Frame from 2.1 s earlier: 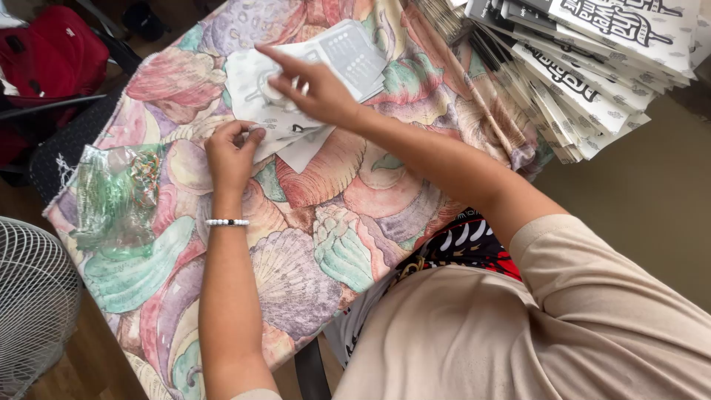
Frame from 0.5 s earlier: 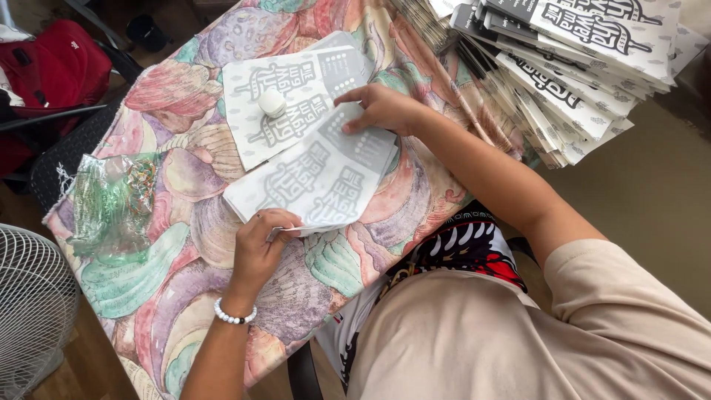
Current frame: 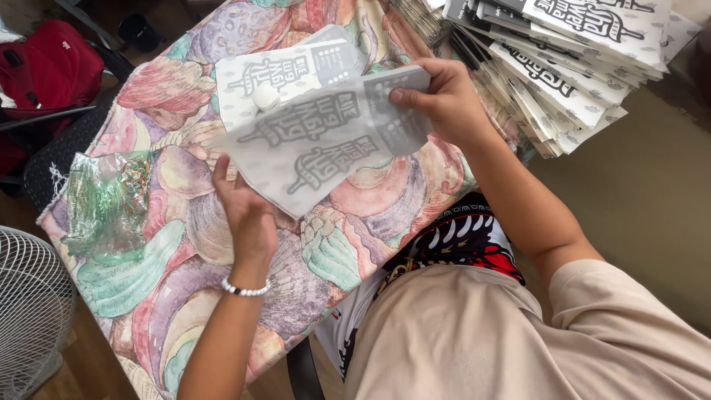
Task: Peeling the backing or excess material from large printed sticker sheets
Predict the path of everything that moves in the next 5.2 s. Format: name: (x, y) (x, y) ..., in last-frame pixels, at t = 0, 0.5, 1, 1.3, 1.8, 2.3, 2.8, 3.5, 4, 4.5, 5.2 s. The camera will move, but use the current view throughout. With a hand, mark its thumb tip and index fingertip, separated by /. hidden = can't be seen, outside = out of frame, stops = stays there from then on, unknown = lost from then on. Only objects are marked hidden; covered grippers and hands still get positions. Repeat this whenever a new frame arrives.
bunch of printed shawarma wrapper sheets: (328, 136) (373, 139) (369, 143) (375, 147) (375, 151) (382, 144) (376, 147) (376, 184) (366, 227) stops
left hand: (273, 201)/(224, 155) (314, 173)/(315, 163) (318, 176)/(319, 158) (324, 179)/(327, 169) (331, 183)/(334, 176) (322, 181)/(322, 166) (325, 191)/(331, 185) (339, 235)/(348, 236) (287, 210)/(287, 207) (287, 210)/(288, 207) (277, 211)/(279, 212)
right hand: (391, 98)/(391, 84) (428, 112)/(439, 69) (436, 119)/(465, 62) (434, 127)/(472, 66) (434, 134)/(453, 86) (429, 139)/(437, 116) (425, 142)/(429, 118) (355, 131)/(366, 133) (319, 189)/(313, 192) (350, 168)/(349, 174) (356, 173)/(347, 176)

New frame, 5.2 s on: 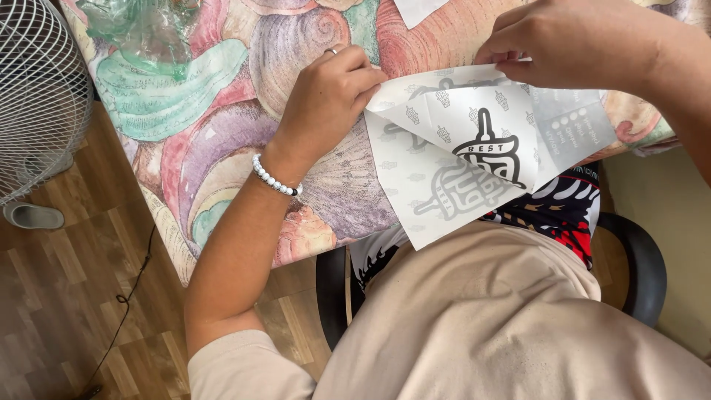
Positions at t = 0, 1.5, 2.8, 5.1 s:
bunch of printed shawarma wrapper sheets: (478, 144) (478, 139) (469, 143) (497, 134)
left hand: (378, 81)/(381, 84) (374, 70)/(375, 83) (387, 77)/(382, 83) (414, 126)/(440, 63)
right hand: (503, 66)/(482, 67) (481, 56)/(474, 65) (487, 82)/(437, 77) (581, 53)/(540, 39)

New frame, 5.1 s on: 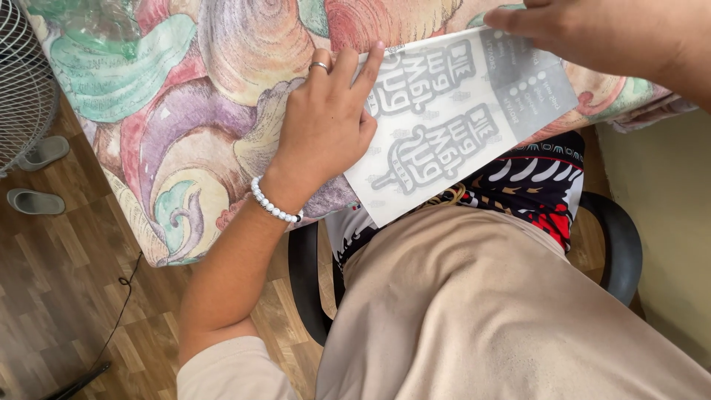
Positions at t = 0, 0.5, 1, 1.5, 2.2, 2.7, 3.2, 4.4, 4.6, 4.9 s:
bunch of printed shawarma wrapper sheets: (450, 117) (452, 121) (451, 121) (456, 122) (456, 103) (429, 118) (425, 119) (436, 131) (431, 120) (430, 118)
left hand: (362, 109)/(379, 43) (364, 115)/(385, 51) (374, 90)/(413, 34) (382, 88)/(417, 41) (384, 88)/(419, 32) (358, 90)/(374, 42) (361, 93)/(381, 45) (363, 95)/(372, 48) (362, 93)/(371, 49) (367, 86)/(372, 52)
right hand: (538, 29)/(494, 15) (545, 25)/(483, 30) (546, 22)/(468, 30) (551, 21)/(459, 37) (573, 59)/(554, 4) (502, 31)/(498, 27) (427, 48)/(433, 54) (418, 55)/(417, 63) (437, 50)/(437, 58) (492, 41)/(499, 49)

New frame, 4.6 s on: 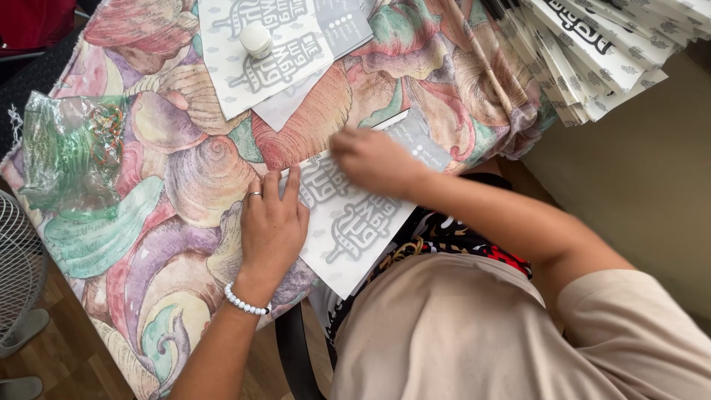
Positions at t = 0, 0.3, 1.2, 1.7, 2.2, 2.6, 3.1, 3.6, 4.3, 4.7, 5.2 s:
bunch of printed shawarma wrapper sheets: (355, 202) (355, 201) (364, 195) (322, 157) (313, 146) (323, 136) (370, 147) (345, 178) (364, 164) stops
left hand: (296, 199)/(294, 169) (300, 193)/(297, 170) (336, 188)/(320, 169) (299, 187)/(296, 178) (299, 202)/(293, 195) (304, 205)/(308, 194) (256, 210)/(218, 171) (277, 191)/(275, 184) (319, 230)/(318, 222) (317, 233)/(317, 229) (314, 231)/(315, 229)
right hand: (343, 155)/(346, 159) (378, 140)/(385, 143) (396, 112)/(385, 109) (386, 114)/(382, 37) (313, 114)/(323, 88) (327, 139)/(332, 107) (344, 138)/(332, 123) unknown

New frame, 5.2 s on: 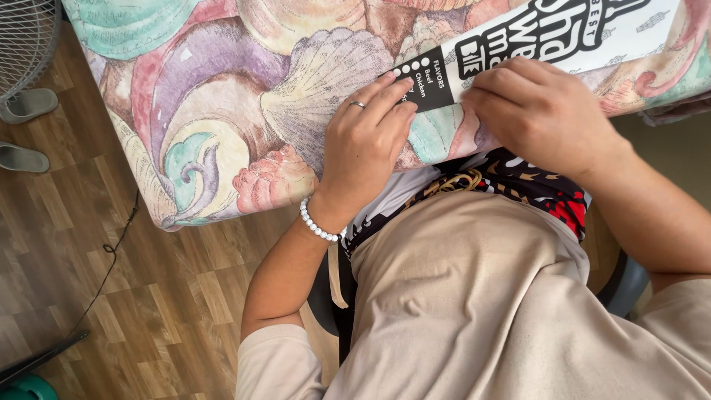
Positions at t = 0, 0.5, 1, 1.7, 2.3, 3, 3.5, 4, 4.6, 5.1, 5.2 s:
bunch of printed shawarma wrapper sheets: (528, 42) (525, 46) (520, 49) (549, 28) (512, 44) (522, 42) (536, 27) (513, 36) (512, 39) (546, 39) (558, 20)
left hand: (411, 109)/(412, 106) (397, 108)/(412, 106) (402, 105)/(406, 114) (401, 106)/(415, 95) (400, 114)/(442, 95) (418, 97)/(437, 97) (437, 96)/(451, 85) (444, 113)/(490, 75) (428, 68)/(420, 33) (456, 45)/(455, 36) (442, 33)/(446, 14)
right hand: (475, 97)/(470, 95) (516, 87)/(506, 87) (559, 75)/(543, 77) (429, 44)/(466, 68) (563, 15)/(575, 19) (604, 59)/(584, 60) (468, 48)/(449, 29) (644, 6)/(642, 27) (488, 41)/(487, 28) (578, 27)/(583, 24) outside

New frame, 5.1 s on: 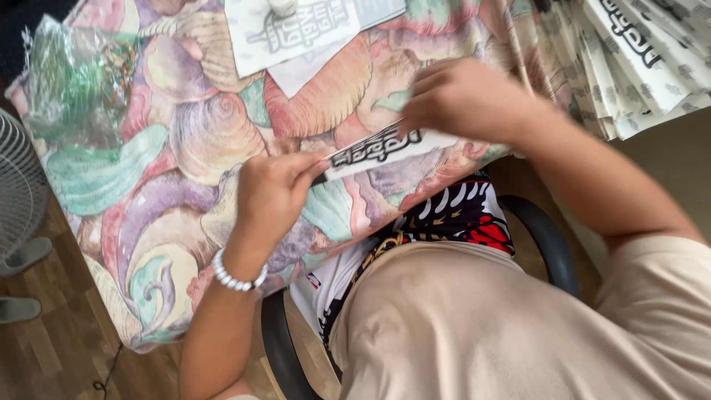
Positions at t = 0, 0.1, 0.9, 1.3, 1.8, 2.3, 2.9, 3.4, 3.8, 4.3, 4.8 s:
flat stack of white and grey printed sheets: (306, 27) (306, 27) (306, 27) outside outside (317, 3) (309, 9) (314, 7) (322, 11) (320, 16) (315, 2)
left hand: (326, 164)/(327, 157) (311, 161)/(312, 148) (315, 77)/(290, 32) (297, 62)/(292, 55) (281, 62)/(238, 30) (252, 59)/(245, 58) (250, 58)/(244, 59) (259, 54)/(249, 55) (267, 62)/(259, 53) (262, 64)/(261, 51) (263, 42)/(251, 56)
right hand: (399, 138)/(403, 135) (468, 95)/(469, 87) unknown

